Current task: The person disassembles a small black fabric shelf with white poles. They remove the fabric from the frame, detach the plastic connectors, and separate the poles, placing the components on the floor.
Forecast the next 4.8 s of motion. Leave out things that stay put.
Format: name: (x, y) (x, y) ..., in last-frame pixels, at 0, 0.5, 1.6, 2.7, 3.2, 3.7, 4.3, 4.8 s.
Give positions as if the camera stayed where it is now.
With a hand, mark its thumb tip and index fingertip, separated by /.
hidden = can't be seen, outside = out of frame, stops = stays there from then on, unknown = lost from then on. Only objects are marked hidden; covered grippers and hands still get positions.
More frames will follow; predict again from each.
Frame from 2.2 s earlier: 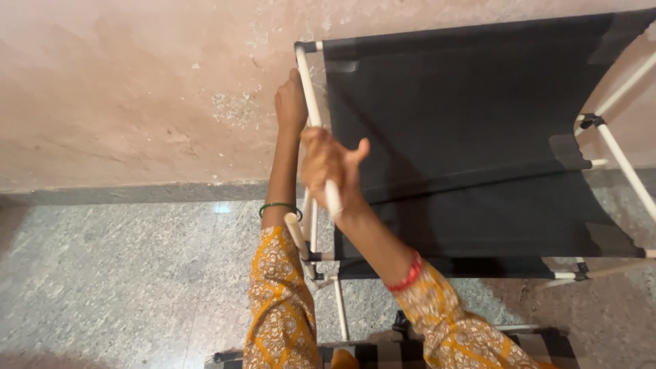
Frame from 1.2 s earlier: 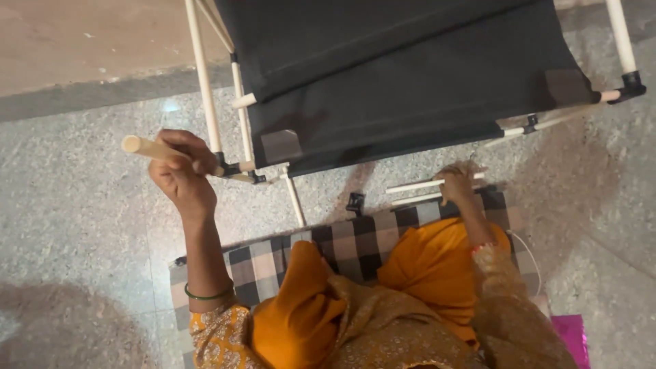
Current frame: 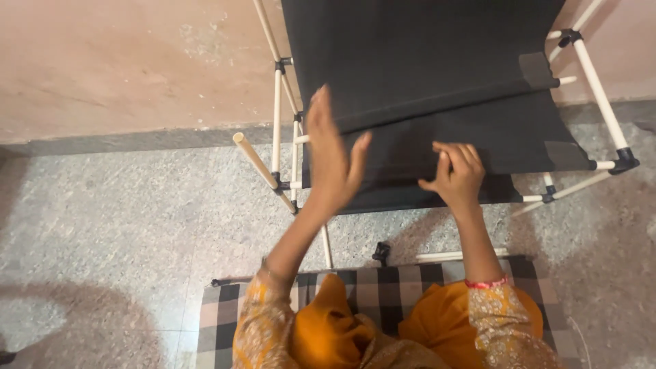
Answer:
black fabric shelf rack with white frame: (436, 149) (436, 149) (425, 139) (420, 142) (432, 142) (439, 137) (434, 147) (422, 128)
black fabric panel with rods: (420, 56) (420, 56) outside (441, 14) (478, 25) (481, 20) (463, 43) (499, 17)
left hand: (360, 140)/(320, 104) outside outside outside (417, 1)/outside outside (411, 18)/(390, 10) outside
right hand: (444, 152)/(438, 146) (384, 30)/(380, 25) outside (435, 0)/outside outside outside outside outside

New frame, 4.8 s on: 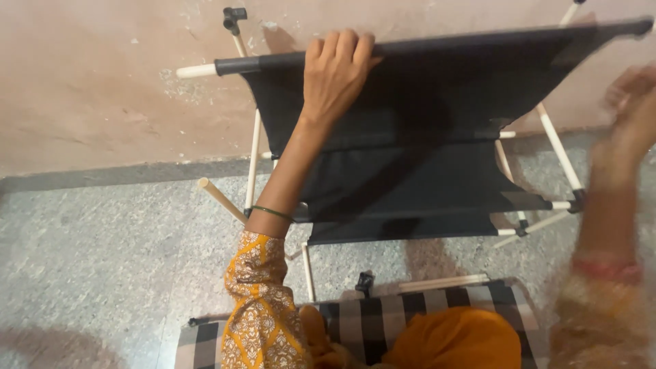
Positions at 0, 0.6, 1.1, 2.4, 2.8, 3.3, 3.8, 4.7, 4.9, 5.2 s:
black fabric shelf rack with white frame: (400, 179) (400, 179) (400, 179) (400, 179) (406, 178) (398, 176) (403, 175) (396, 183) (391, 171) (383, 179)
black fabric panel with rods: (410, 92) (467, 134) (557, 195) (578, 210) (610, 251) (541, 262) (527, 273) stops
left hand: (378, 56)/(365, 35) (396, 51)/(358, 50) (451, 195)/(460, 198) (488, 259)/(495, 224) (408, 223)/(404, 177) (389, 222)/(393, 194) (391, 214)/(400, 197) (335, 238)/(333, 220) (265, 229)/(233, 215) (250, 217)/(247, 203)
right hand: (628, 88)/(620, 87) (464, 185)/(455, 186) (537, 224)/(545, 202) (503, 292)/(512, 285) (564, 303)/(596, 303) (508, 299)/(536, 279) (587, 249)/(589, 239) (539, 212)/(545, 199) (539, 214)/(542, 202) (538, 219)/(536, 205)

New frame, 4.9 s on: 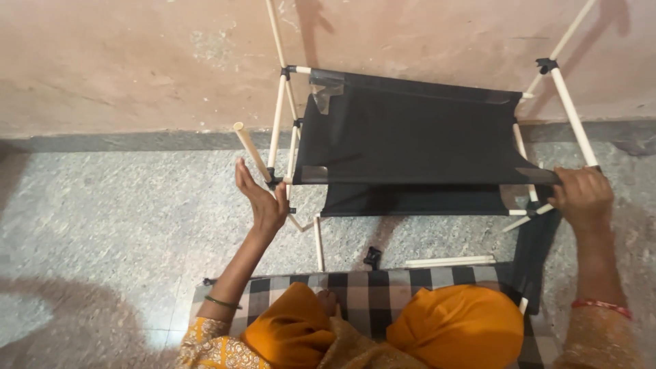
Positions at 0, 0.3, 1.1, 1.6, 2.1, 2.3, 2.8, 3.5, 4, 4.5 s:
black fabric shelf rack with white frame: (410, 135) (407, 137) (412, 139) (412, 140) (410, 145) (408, 148) (409, 144) (410, 148) (413, 153) (412, 152)
white plastic pole: (276, 31) (276, 31) (265, 30) (257, 29) (260, 26) (255, 27) hidden hidden (256, 39) (257, 35)
left hand: (284, 182)/(254, 165) (267, 173)/(265, 159) outside outside outside outside outside outside outside outside
right hand: (556, 186)/(560, 173) (554, 190)/(554, 176) (530, 189)/(567, 180) (525, 193)/(557, 183) (524, 192)/(553, 182) (524, 191)/(551, 182) (525, 187)/(549, 179) (528, 184)/(547, 177) (529, 180)/(546, 174) (532, 178)/(545, 172)

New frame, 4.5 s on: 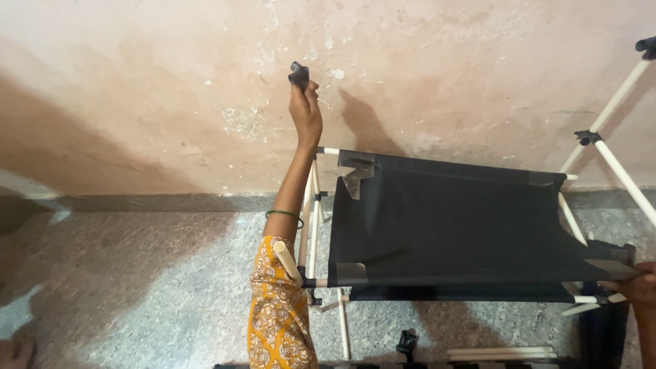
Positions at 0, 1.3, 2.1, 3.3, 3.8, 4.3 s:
black fabric shelf rack with white frame: (453, 225) (433, 214) (429, 216) (426, 213) (439, 218) (450, 222)
black plastic connector: (298, 75) hidden (299, 86) (410, 143) (425, 328) (399, 343)
left hand: (309, 82)/(312, 83) (323, 107)/(308, 94) (310, 97)/(321, 103) (305, 104)/(311, 104) unknown
right hand: (582, 257)/(596, 251) (280, 80)/(308, 63) (300, 89)/(303, 82) (406, 157)/(412, 136) (428, 330)/(426, 317) (396, 341)/(394, 330)

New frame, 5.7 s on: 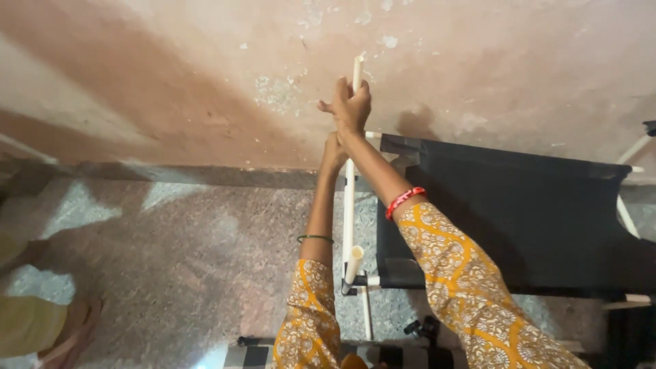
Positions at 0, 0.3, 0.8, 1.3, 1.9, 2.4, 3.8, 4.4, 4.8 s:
black fabric shelf rack with white frame: (507, 220) (501, 220) (508, 222) (515, 236) (514, 236) (498, 239) (485, 239) (508, 243) (524, 244)
white plastic pole: (356, 90) (365, 77) (425, 236) (370, 263) (437, 224) (408, 339) (365, 315) (367, 304) (367, 304)
white plastic pole: (354, 265) (354, 265) (354, 265) (368, 253) (434, 213) (413, 346) (373, 310) (374, 305) (374, 305)
left hand: (357, 139)/(356, 135) (353, 140)/(353, 134) (345, 145)/(336, 138) (365, 244)/(366, 231) (361, 234)/(367, 227) (363, 239)/(369, 231) (359, 247)/(366, 237) (353, 240)/(359, 231) (342, 231)/(346, 219)
right hand: (341, 79)/(344, 89) (356, 49)/(365, 70) (406, 208)/(381, 211) (348, 256)/(348, 256) (408, 222)/(413, 239) (388, 326)/(389, 324) (368, 310)/(379, 291) (397, 316)/(398, 308) outside

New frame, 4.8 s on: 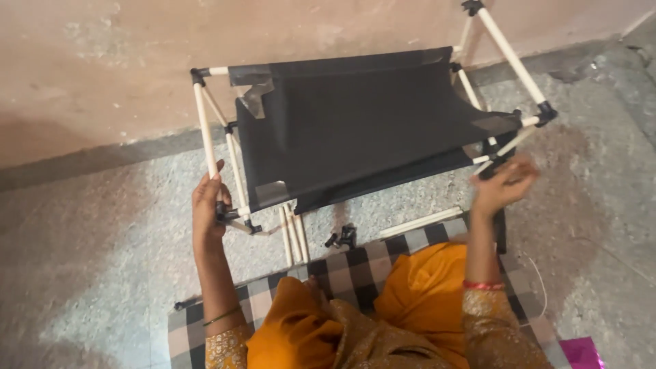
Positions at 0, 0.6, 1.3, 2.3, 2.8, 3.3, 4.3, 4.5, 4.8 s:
black fabric shelf rack with white frame: (354, 123) (369, 126) (362, 125) (353, 129) (358, 128) (356, 112) (346, 119) (357, 118) (362, 114)
black connector with red end: hidden hidden outside outside outside outside (346, 238) (347, 230) (347, 230)
left hand: (218, 176)/(224, 164) (212, 172)/(218, 162) (217, 180)/(197, 167) (220, 180)/(199, 168) (218, 179)/(199, 168) (207, 183)/(198, 165) (218, 178)/(215, 162) (219, 175)/(216, 160) (221, 171)/(218, 157)
right hand: (512, 164)/(517, 161) (550, 121)/(545, 118) outside outside outside outside (348, 237)/(343, 229) (397, 201)/(395, 195) (523, 2)/outside

